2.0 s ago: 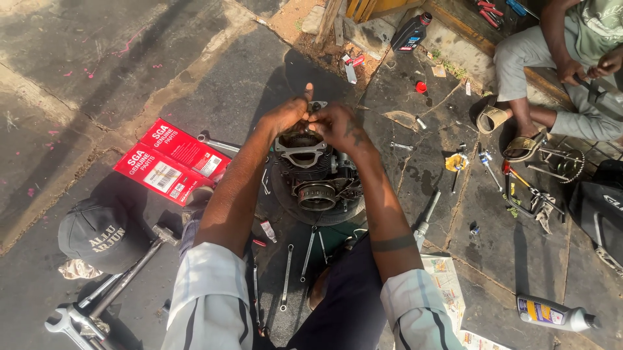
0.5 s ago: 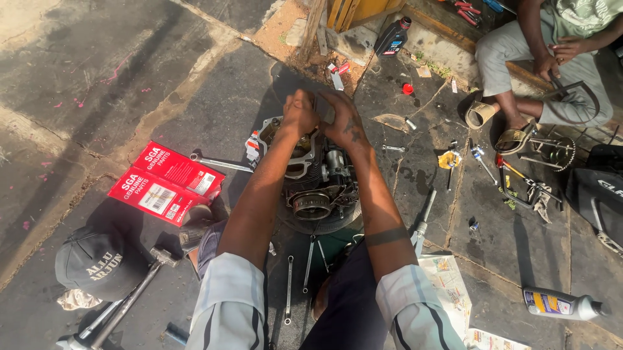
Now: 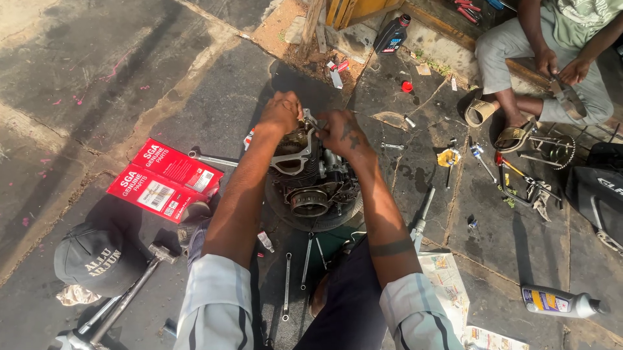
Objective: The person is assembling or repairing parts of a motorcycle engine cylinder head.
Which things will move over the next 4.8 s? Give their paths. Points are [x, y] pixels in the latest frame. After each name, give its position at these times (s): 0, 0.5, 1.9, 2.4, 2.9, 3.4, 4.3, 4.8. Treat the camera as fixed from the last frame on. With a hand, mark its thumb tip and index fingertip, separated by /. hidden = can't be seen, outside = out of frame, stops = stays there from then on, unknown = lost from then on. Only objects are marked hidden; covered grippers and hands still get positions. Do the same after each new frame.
small steel ring spanner: [311, 120] [305, 122] [332, 105] [336, 104] [340, 107] [335, 109] [321, 122] [314, 122]
left hand: [293, 116]/[298, 111] [298, 124]/[296, 118] [309, 124]/[301, 107] [305, 112]/[307, 114] [307, 112]/[305, 119] [309, 112]/[306, 118] [297, 120]/[302, 113] [303, 126]/[310, 115]
right hand: [319, 132]/[315, 115] [306, 132]/[310, 119] [322, 106]/[327, 101] [326, 106]/[331, 101] [330, 110]/[334, 104] [327, 111]/[331, 106] [323, 124]/[322, 118] [317, 129]/[317, 124]

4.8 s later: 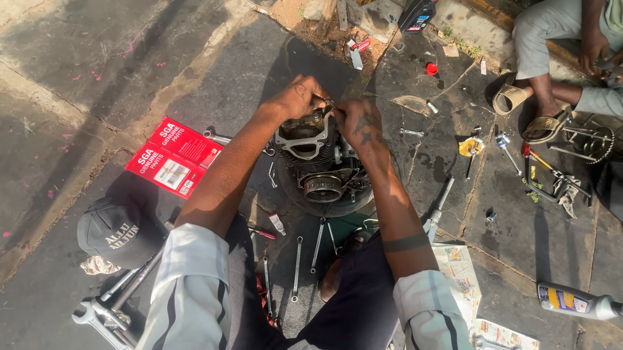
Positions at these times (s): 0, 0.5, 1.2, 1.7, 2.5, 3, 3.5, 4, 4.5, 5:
small steel ring spanner: [331, 105] [334, 108] [330, 101] [361, 74] [361, 92] [336, 107] [332, 108] [335, 106] [334, 109] [342, 108]
left hand: [319, 108]/[327, 97] [318, 109]/[322, 98] [318, 115]/[321, 106] [329, 99]/[325, 105] [323, 93]/[323, 103] [313, 107]/[318, 106] [324, 110]/[329, 100] [319, 109]/[325, 98] [314, 114]/[326, 102] [321, 113]/[322, 104]
right hand: [333, 112]/[334, 107] [336, 113]/[335, 105] [340, 103]/[332, 95] [367, 81]/[369, 70] [367, 96]/[369, 86] [343, 111]/[340, 105] [333, 116]/[333, 111] [336, 118]/[335, 109] [335, 120]/[336, 108] [348, 115]/[346, 105]

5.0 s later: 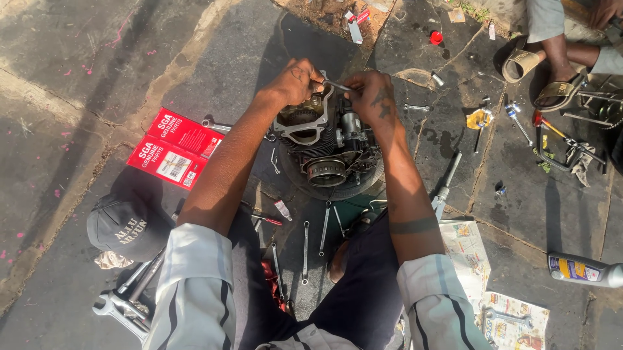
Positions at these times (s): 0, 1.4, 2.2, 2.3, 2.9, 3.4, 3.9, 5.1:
small steel ring spanner: [339, 86] [348, 63] [340, 69] [340, 67] [337, 70] [337, 86] [338, 91] [330, 88]
left hand: [318, 92]/[319, 82] [319, 74]/[321, 73] [311, 67]/[313, 69] [315, 64]/[315, 72] [310, 67]/[311, 78] [309, 75]/[310, 84] [311, 79]/[314, 90] [314, 87]/[323, 78]
right hand: [346, 93]/[343, 82] [361, 64]/[362, 49] [349, 69]/[351, 57] [349, 69]/[351, 57] [346, 70]/[349, 60] [324, 82]/[329, 105] [326, 86]/[328, 104] [337, 93]/[334, 89]

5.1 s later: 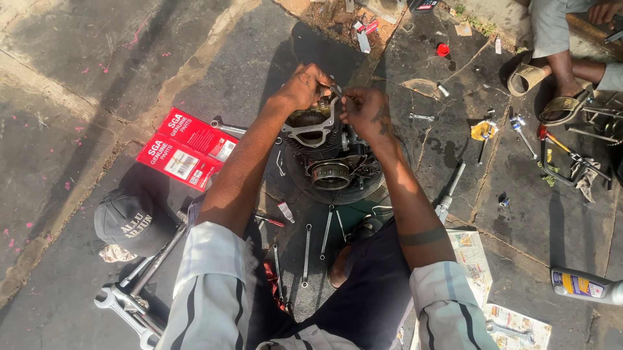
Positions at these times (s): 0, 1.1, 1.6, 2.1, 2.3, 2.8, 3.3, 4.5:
small steel ring spanner: [339, 92] [341, 96] [348, 86] [332, 81] [335, 78] [346, 51] [364, 56] [355, 69]
left hand: [323, 92]/[332, 83] [321, 96]/[327, 84] [326, 97]/[324, 89] [329, 94]/[322, 83] [330, 92]/[323, 83] [323, 90]/[325, 84] [325, 74]/[326, 82] [328, 74]/[326, 93]
right hand: [345, 98]/[342, 94] [345, 108]/[347, 101] [357, 88]/[360, 80] [339, 74]/[330, 66] [342, 77]/[335, 67] [350, 61]/[351, 49] [369, 65]/[373, 50] [361, 75]/[365, 61]

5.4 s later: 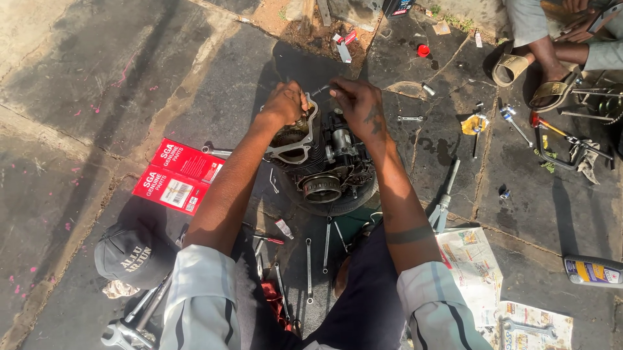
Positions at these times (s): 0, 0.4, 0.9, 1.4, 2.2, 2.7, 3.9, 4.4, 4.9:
left hand: [300, 108]/[303, 107] [299, 109]/[302, 106] [301, 102]/[309, 108] [298, 105]/[303, 109] [312, 114]/[300, 97] [300, 107]/[290, 90] [298, 106]/[291, 97] [304, 107]/[294, 95] [304, 102]/[297, 97]

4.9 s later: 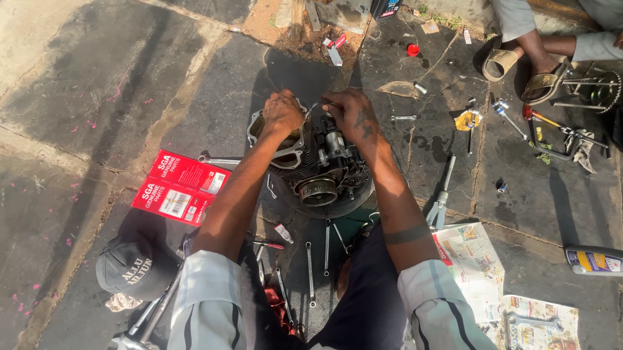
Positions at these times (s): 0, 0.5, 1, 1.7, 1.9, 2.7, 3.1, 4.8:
left hand: [298, 109]/[291, 104] [292, 102]/[293, 101] [299, 114]/[290, 108] [301, 111]/[304, 104] [301, 112]/[304, 103] [303, 110]/[308, 105] [299, 113]/[310, 104] unknown
right hand: [323, 107]/[323, 96] [323, 109]/[323, 97] [324, 111]/[325, 100] [321, 114]/[319, 107] [319, 117]/[317, 109] [316, 119]/[319, 116] [313, 119]/[318, 119] [312, 229]/[311, 231]

